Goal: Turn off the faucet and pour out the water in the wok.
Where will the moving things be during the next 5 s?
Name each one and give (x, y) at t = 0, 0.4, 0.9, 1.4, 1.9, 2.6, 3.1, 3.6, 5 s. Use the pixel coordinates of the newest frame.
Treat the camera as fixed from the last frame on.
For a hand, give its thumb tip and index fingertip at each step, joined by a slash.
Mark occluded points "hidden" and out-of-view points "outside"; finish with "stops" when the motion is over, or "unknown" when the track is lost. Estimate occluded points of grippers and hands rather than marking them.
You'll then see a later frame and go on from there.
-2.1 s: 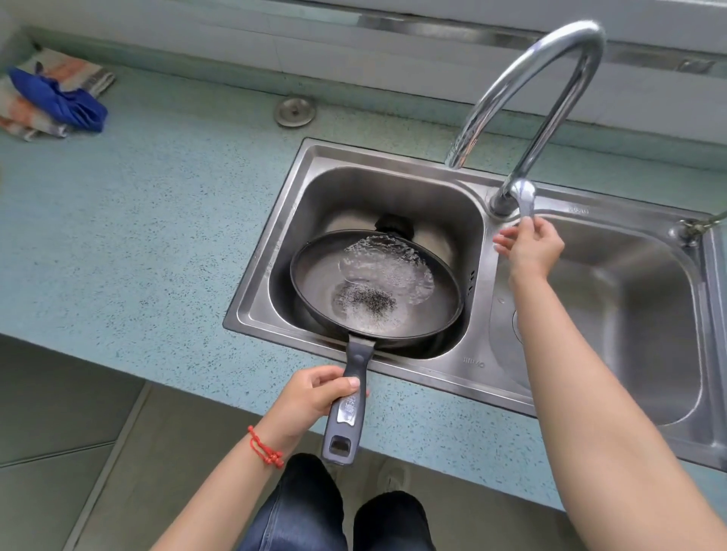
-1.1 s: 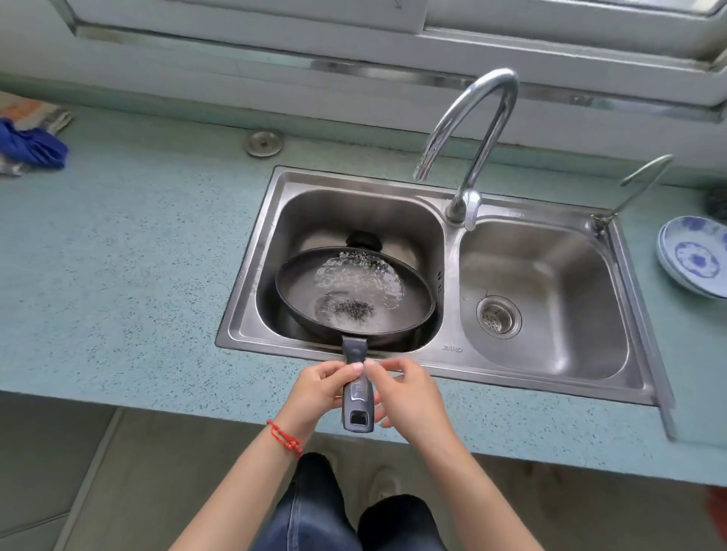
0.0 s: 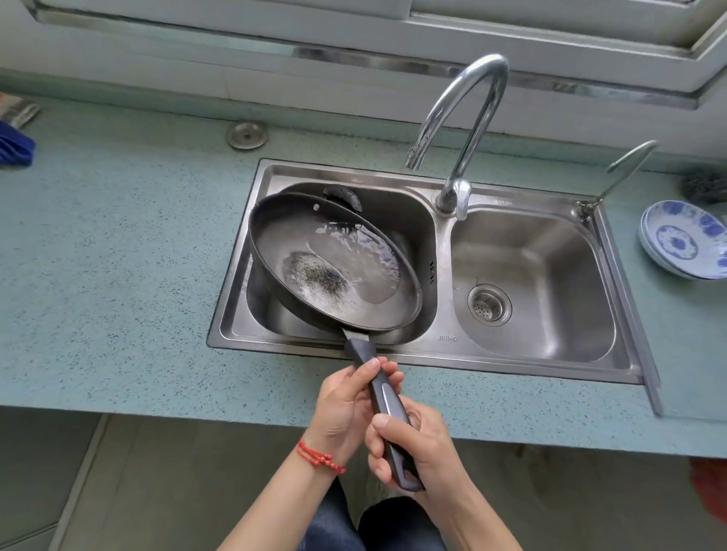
black wok with long handle: (335, 264) (318, 263) (304, 240) (300, 226) (285, 227) (273, 221) (279, 215) (313, 220) (314, 229)
left hand: (387, 360)/(390, 362) (379, 362)/(382, 371) (376, 362)/(379, 361) (380, 359)/(382, 353) (361, 350)/(363, 353) (356, 360)/(357, 363) (353, 361)/(350, 367) (349, 364)/(343, 371) (365, 373)/(374, 381)
right hand: (369, 422)/(374, 425) (373, 431)/(381, 440) (377, 437)/(365, 421) (380, 431)/(376, 421) (352, 414)/(359, 418) (350, 423)/(344, 418) (348, 428)/(349, 440) (341, 439)/(331, 448) (354, 449)/(370, 477)

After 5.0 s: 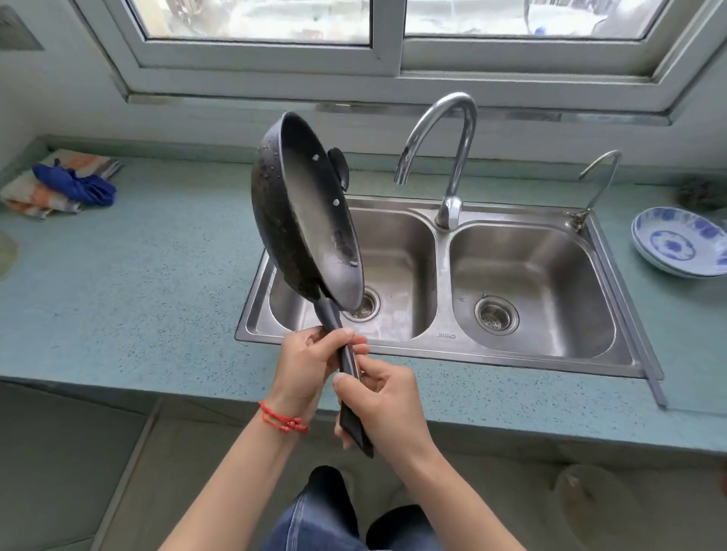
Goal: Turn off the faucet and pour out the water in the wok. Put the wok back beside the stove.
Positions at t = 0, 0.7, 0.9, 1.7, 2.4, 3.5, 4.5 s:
black wok with long handle: (308, 212) (277, 200) (272, 191) (220, 264) outside hidden outside
left hand: (352, 331)/(359, 337) (336, 311)/(344, 319) (325, 303)/(332, 309) (309, 355)/(329, 358) outside outside outside
right hand: (337, 378)/(349, 399) (301, 362)/(311, 347) (287, 364)/(301, 359) (301, 431)/(312, 431) outside outside outside

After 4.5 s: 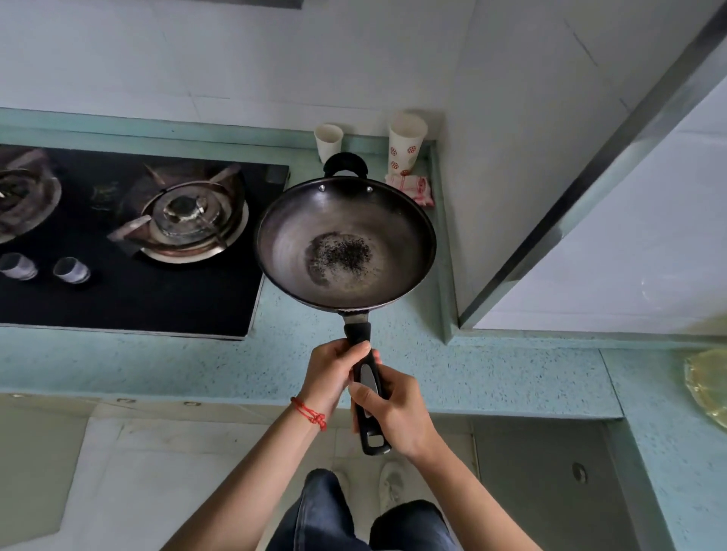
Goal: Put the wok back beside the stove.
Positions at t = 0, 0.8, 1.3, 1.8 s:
black wok with long handle: (345, 245) (352, 225) stops
left hand: (369, 344)/(376, 354) (390, 321)/(396, 327) (421, 305)/(420, 317) (425, 302)/(426, 316)
right hand: (353, 384)/(362, 397) (384, 354)/(388, 356) (426, 336)/(426, 337) (436, 331)/(434, 331)

